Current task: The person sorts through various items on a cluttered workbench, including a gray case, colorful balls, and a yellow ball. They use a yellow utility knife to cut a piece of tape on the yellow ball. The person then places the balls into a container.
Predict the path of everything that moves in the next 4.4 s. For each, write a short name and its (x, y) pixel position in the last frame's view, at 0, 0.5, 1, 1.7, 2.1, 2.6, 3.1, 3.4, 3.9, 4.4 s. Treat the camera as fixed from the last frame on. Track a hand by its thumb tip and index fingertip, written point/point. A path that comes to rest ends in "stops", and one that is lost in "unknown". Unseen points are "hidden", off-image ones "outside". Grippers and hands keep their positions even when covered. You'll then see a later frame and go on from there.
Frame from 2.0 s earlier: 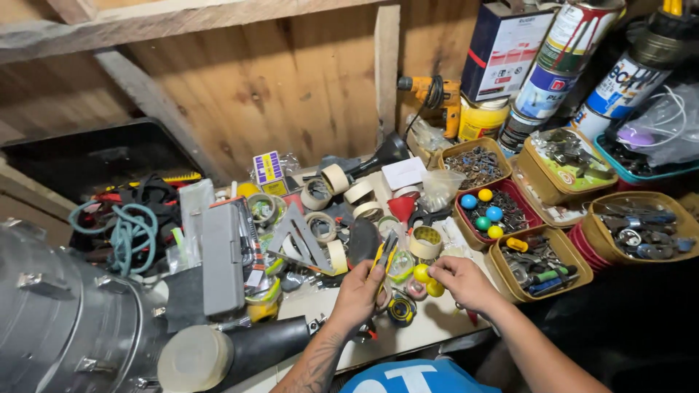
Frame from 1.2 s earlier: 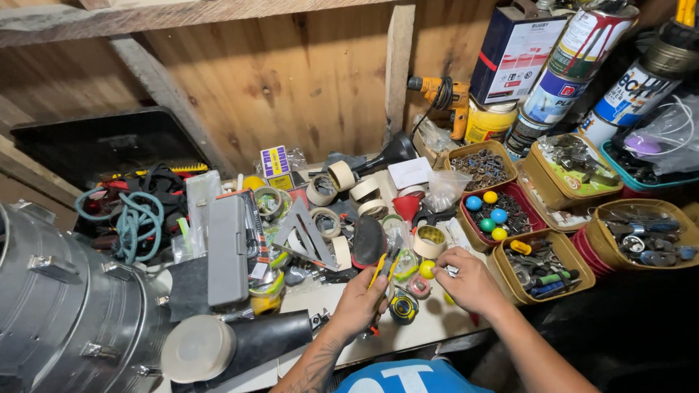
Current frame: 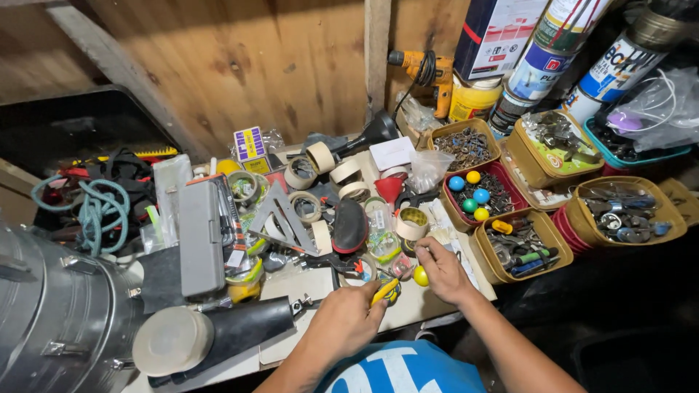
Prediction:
yellow utility knife: (384, 291) (392, 288) (392, 287) (361, 269) (365, 271) (370, 272) (377, 264) (374, 267) (376, 259) (370, 261)
yellow balls on a string: (422, 276) (419, 278) (416, 278) (420, 265) (414, 270) (412, 272) (399, 276) (395, 278) (395, 275) (394, 268)
left hand: (384, 302)/(376, 300) (391, 299)/(384, 294) (390, 299)/(379, 298) (384, 280)/(370, 275) (372, 274)/(370, 267) (397, 285)/(381, 263) (404, 280)/(390, 265) (399, 286)/(385, 261) (394, 278)/(389, 256) (385, 261)/(386, 260)
right hand: (419, 251)/(415, 252) (416, 252)/(413, 253) (413, 252)/(408, 256) (424, 238)/(419, 242) (413, 245)/(407, 251) (416, 244)/(411, 245) (414, 252)/(407, 257) (425, 249)/(430, 260) (410, 279)/(421, 283) (427, 254)/(413, 274)

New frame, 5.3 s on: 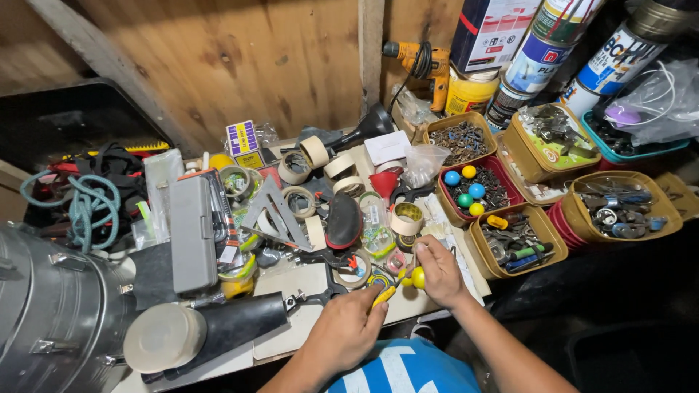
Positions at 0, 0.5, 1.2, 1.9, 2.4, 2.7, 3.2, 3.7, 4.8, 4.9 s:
yellow utility knife: (384, 295) (386, 292) (385, 283) (375, 285) (380, 277) (386, 279) (388, 285) (389, 282) (381, 269) (376, 275)
yellow balls on a string: (418, 277) (416, 277) (408, 269) (396, 246) (394, 263) (408, 266) (412, 271) (408, 268) (396, 241) (398, 228)
left hand: (385, 305)/(385, 288) (385, 302)/(379, 284) (385, 293)/(377, 298) (377, 295)/(368, 272) (380, 293)/(368, 265) (387, 289)/(376, 285) (388, 293)/(376, 302) (390, 289)/(379, 298) (385, 276)/(376, 272) (381, 279)/(372, 277)
right hand: (420, 246)/(411, 253) (416, 246)/(409, 249) (409, 245)/(404, 242) (416, 230)/(409, 238) (407, 239)/(401, 251) (412, 238)/(405, 245) (411, 241)/(406, 243) (411, 240)/(406, 237) (413, 233)/(407, 236) (413, 232)/(407, 236)

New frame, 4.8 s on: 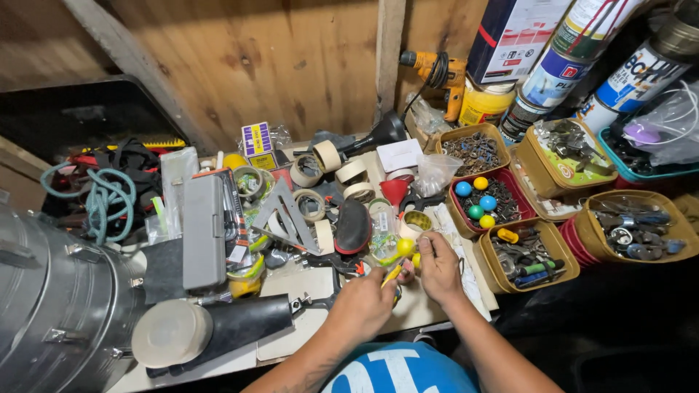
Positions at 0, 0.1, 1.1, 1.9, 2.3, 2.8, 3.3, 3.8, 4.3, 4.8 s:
yellow utility knife: (391, 275) (386, 281) (365, 234) (373, 239) (375, 251) (361, 244) (364, 237) (380, 240) (384, 245) (382, 280)
yellow balls on a string: (406, 248) (409, 235) (383, 236) (398, 241) (408, 261) (395, 250) (396, 244) (405, 247) (407, 250) (419, 240)
left hand: (395, 282)/(386, 277) (391, 285)/(382, 282) (394, 249)/(380, 226) (404, 257)/(398, 227) (410, 276)/(396, 239) (390, 258)/(379, 236) (390, 245)/(382, 236) (406, 250)/(395, 242) (405, 258)/(395, 244) (383, 289)/(381, 269)
right hand: (424, 241)/(418, 243) (424, 240)/(418, 243) (401, 269)/(400, 255) (398, 260)/(400, 234) (394, 267)/(395, 236) (404, 269)/(407, 256) (407, 262)/(406, 260) (416, 247)/(405, 248) (414, 250)/(409, 258) (425, 239)/(435, 259)

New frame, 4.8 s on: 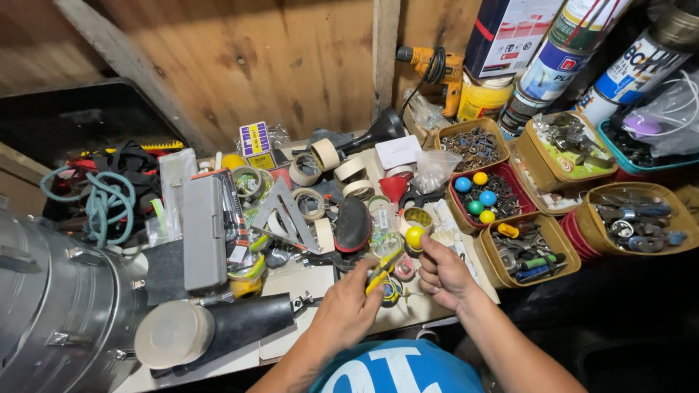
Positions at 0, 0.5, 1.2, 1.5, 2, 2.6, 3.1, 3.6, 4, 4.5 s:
yellow utility knife: (379, 278) (363, 254) (366, 250) (365, 253) (373, 283) (377, 278) (373, 280) (371, 278) (374, 273) (374, 269)
yellow balls on a string: (416, 237) (386, 255) (389, 256) (393, 256) (394, 252) (393, 255) (395, 255) (394, 253) stops
left hand: (381, 287)/(378, 267) (383, 266)/(378, 245) (385, 267)/(379, 247) (388, 269)/(379, 245) (371, 297)/(374, 276) (368, 294)/(378, 272) (369, 292)/(371, 278) (367, 292)/(370, 278) (367, 288)/(369, 278) (368, 285)/(375, 265)
right hand: (423, 236)/(433, 256) (403, 251)/(397, 270) (402, 281)/(392, 261) (402, 278)/(391, 259) (411, 275)/(391, 255) (405, 274)/(387, 262) (408, 276)/(390, 259) (402, 274)/(389, 254) (399, 271)/(384, 252) (400, 266)/(388, 248)

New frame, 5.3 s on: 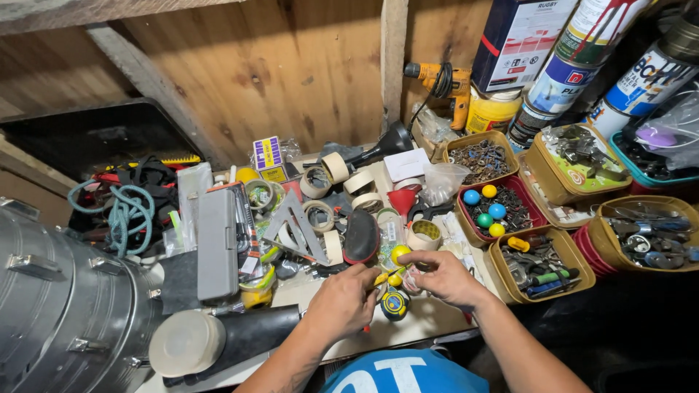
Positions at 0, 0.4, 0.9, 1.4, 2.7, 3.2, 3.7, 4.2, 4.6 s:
left hand: (376, 293)/(382, 274) (369, 297)/(377, 282) (373, 300)/(375, 291) (375, 297)/(376, 291) (373, 298)/(379, 285) (369, 298)/(371, 296) (369, 300)/(373, 292) (375, 300)/(378, 293) (379, 299)/(379, 296)

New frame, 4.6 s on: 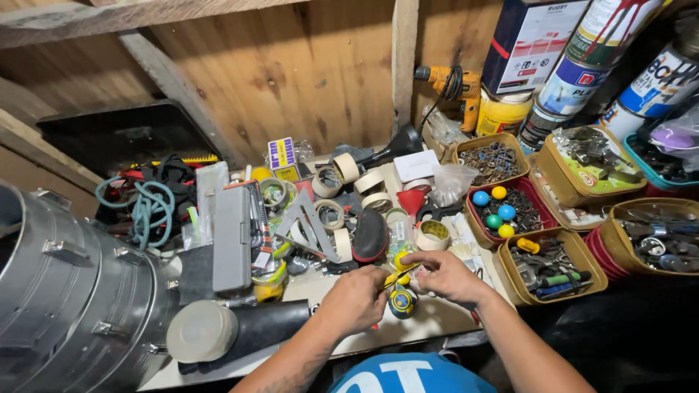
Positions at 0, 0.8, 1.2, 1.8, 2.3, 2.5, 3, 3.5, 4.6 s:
yellow utility knife: (391, 279) (392, 281) (387, 286) (382, 264) (387, 258) (385, 257) (387, 261) (362, 279) (395, 278)
left hand: (385, 293)/(385, 290) (386, 295)/(387, 293) (382, 300)/(380, 294) (406, 279)/(397, 266) (399, 276)/(391, 240) (399, 278)/(393, 239) (399, 281)/(394, 240) (370, 284)/(369, 272) (392, 296)/(395, 275)
right hand: (415, 279)/(401, 263) (413, 282)/(401, 262) (415, 283)/(408, 258) (408, 294)/(397, 256) (405, 287)/(400, 248) (406, 287)/(398, 264) (411, 289)/(399, 268) (414, 272)/(407, 258) (432, 287)/(407, 254)

